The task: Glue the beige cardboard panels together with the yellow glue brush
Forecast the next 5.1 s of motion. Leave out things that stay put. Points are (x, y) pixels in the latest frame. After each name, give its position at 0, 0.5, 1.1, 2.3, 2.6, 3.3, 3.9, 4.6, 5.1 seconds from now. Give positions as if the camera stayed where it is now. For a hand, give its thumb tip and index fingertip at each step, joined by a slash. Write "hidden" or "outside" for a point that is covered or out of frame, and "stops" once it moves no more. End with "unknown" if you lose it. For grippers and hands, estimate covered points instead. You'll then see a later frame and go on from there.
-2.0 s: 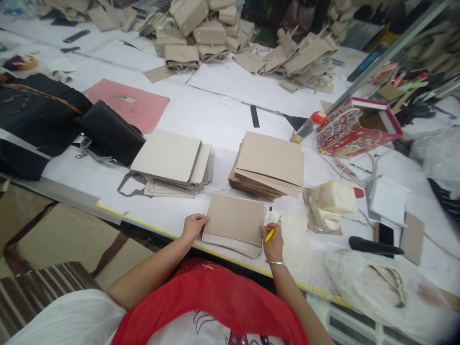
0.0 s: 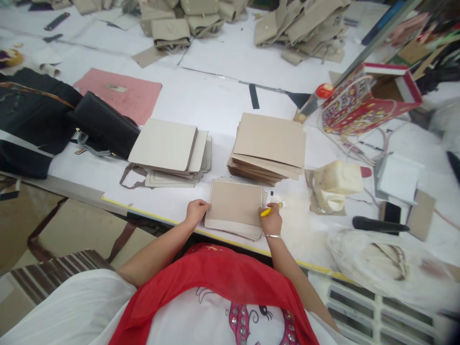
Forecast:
yellow glue brush: (269, 211) (271, 216) (257, 193) (309, 213) (320, 222) (271, 226) (271, 199) stops
narrow pale strip: hidden hidden hidden hidden hidden (245, 208) (241, 190) stops
left hand: (210, 204)/(208, 207) (212, 201)/(213, 190) (233, 221)/(239, 209) (236, 221)/(240, 211) (252, 224)/(251, 209) (240, 200)/(234, 201) (222, 185)/(221, 190) stops
right hand: (263, 208)/(268, 205) (265, 215)/(269, 210) (257, 186)/(250, 189) (308, 217)/(305, 213) (314, 218)/(316, 212) (259, 229)/(268, 221) (263, 197)/(270, 194) stops

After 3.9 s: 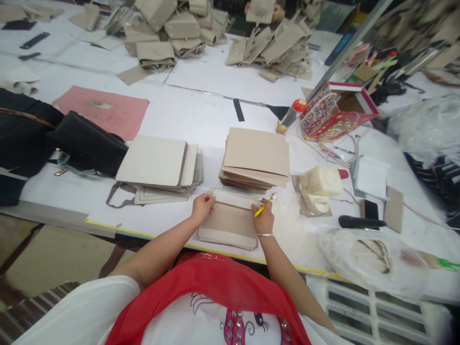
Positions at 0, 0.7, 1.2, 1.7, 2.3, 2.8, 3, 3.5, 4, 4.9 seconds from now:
yellow glue brush: (262, 208) (259, 205) (260, 205) (260, 205) (269, 211) (262, 212) (262, 209) (273, 219) (266, 236) (327, 228)
pale grey rounded panel: (152, 161) (152, 161) (152, 161) (152, 161) (152, 161) (152, 161) (152, 161) (153, 164) (203, 213) (234, 225)
left hand: (215, 198)/(213, 202) (213, 197)/(211, 202) (213, 196)/(211, 202) (212, 197)/(211, 201) (215, 196)/(205, 195) (213, 197)/(209, 195) (211, 197)/(209, 193) (153, 189)/(160, 180) (220, 241)/(224, 238) (248, 235)/(254, 227)
right hand: (255, 206)/(261, 203) (253, 204)/(259, 201) (254, 203)/(259, 200) (253, 203)/(259, 200) (257, 207)/(267, 205) (253, 208)/(262, 204) (253, 207)/(263, 204) (263, 214)/(271, 210) (253, 234)/(260, 228) (317, 221)/(316, 209)

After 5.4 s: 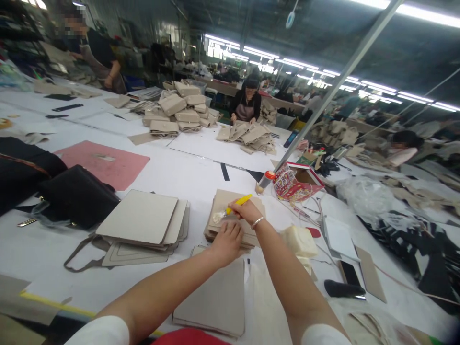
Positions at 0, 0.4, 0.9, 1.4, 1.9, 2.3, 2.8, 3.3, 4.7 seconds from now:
yellow glue brush: (239, 203) (255, 195) (270, 237) (334, 281) (277, 271) (283, 305) (248, 295) (245, 291) (241, 287)
beige cardboard panel: (236, 211) (236, 211) (236, 211) (239, 214) (236, 210) (238, 268) (214, 282) (212, 279) (212, 278)
left hand: (246, 252)/(243, 229) (246, 250)/(244, 230) (245, 235)/(244, 223) (240, 234)/(242, 234) (226, 238)/(218, 226) (203, 268)/(202, 264) (185, 281)/(182, 291) (185, 276)/(180, 287) (188, 279)/(178, 283)
right hand: (229, 203)/(231, 207) (249, 191)/(250, 196) (267, 236)/(263, 229) (328, 271)/(324, 257) (267, 265)/(271, 262) (271, 294)/(276, 291) (242, 292)/(243, 290) (239, 288)/(240, 286) (237, 289)/(240, 283)

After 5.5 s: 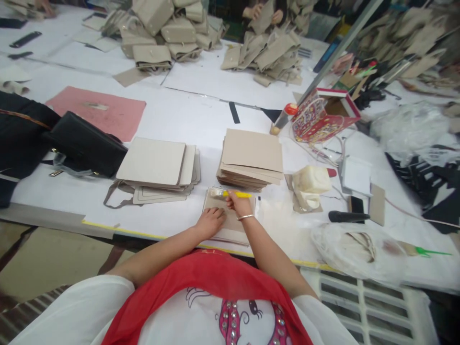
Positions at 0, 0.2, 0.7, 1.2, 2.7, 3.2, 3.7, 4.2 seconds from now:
yellow glue brush: (233, 195) (235, 195) (281, 211) (288, 227) (258, 202) (258, 200) (260, 198) (272, 214)
left hand: (223, 226)/(227, 217) (222, 226)/(227, 217) (223, 225)/(227, 218) (224, 225)/(227, 218) (213, 193)/(209, 198) (213, 194)/(209, 199) (211, 194)/(208, 197) (155, 188)/(160, 173)
right hand: (231, 190)/(228, 192) (233, 191)/(232, 193) (279, 207)/(276, 206) (286, 229)/(284, 225) (251, 199)/(256, 197) (251, 198)/(257, 195) (252, 198)/(261, 195) (262, 210)/(270, 206)

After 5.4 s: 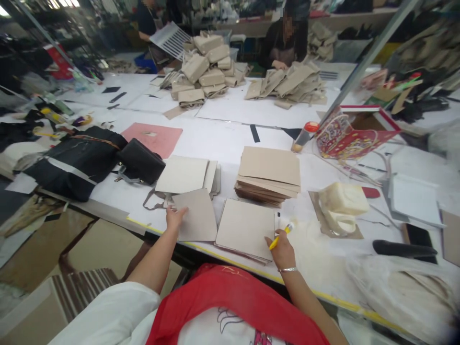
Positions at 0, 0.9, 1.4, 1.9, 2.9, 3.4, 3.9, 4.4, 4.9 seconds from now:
yellow glue brush: (280, 238) (282, 243) (366, 253) (348, 241) (362, 240) (370, 240) (315, 196) (265, 155) (305, 148)
pale grey rounded panel: (194, 215) hidden hidden (175, 181) stops
right hand: (269, 237)/(275, 232) (272, 238)/(279, 237) (367, 244)/(356, 247) (342, 235)/(340, 236) unknown

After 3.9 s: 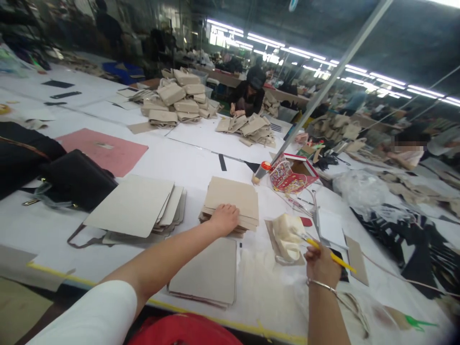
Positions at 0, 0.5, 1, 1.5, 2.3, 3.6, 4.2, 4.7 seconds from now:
yellow glue brush: (269, 229) (228, 189) (261, 184) (279, 218) (315, 260) (257, 280) (240, 266) (240, 265)
beige cardboard panel: (232, 198) (232, 198) (232, 198) (232, 198) (233, 200) (214, 266) (205, 258) (207, 257)
left hand: (238, 221)/(239, 210) (235, 229)/(235, 213) (235, 226)/(236, 215) (236, 225)/(235, 217) (234, 217)/(233, 218) (183, 264)/(184, 265) (179, 254)/(178, 259) (180, 253)/(178, 259)

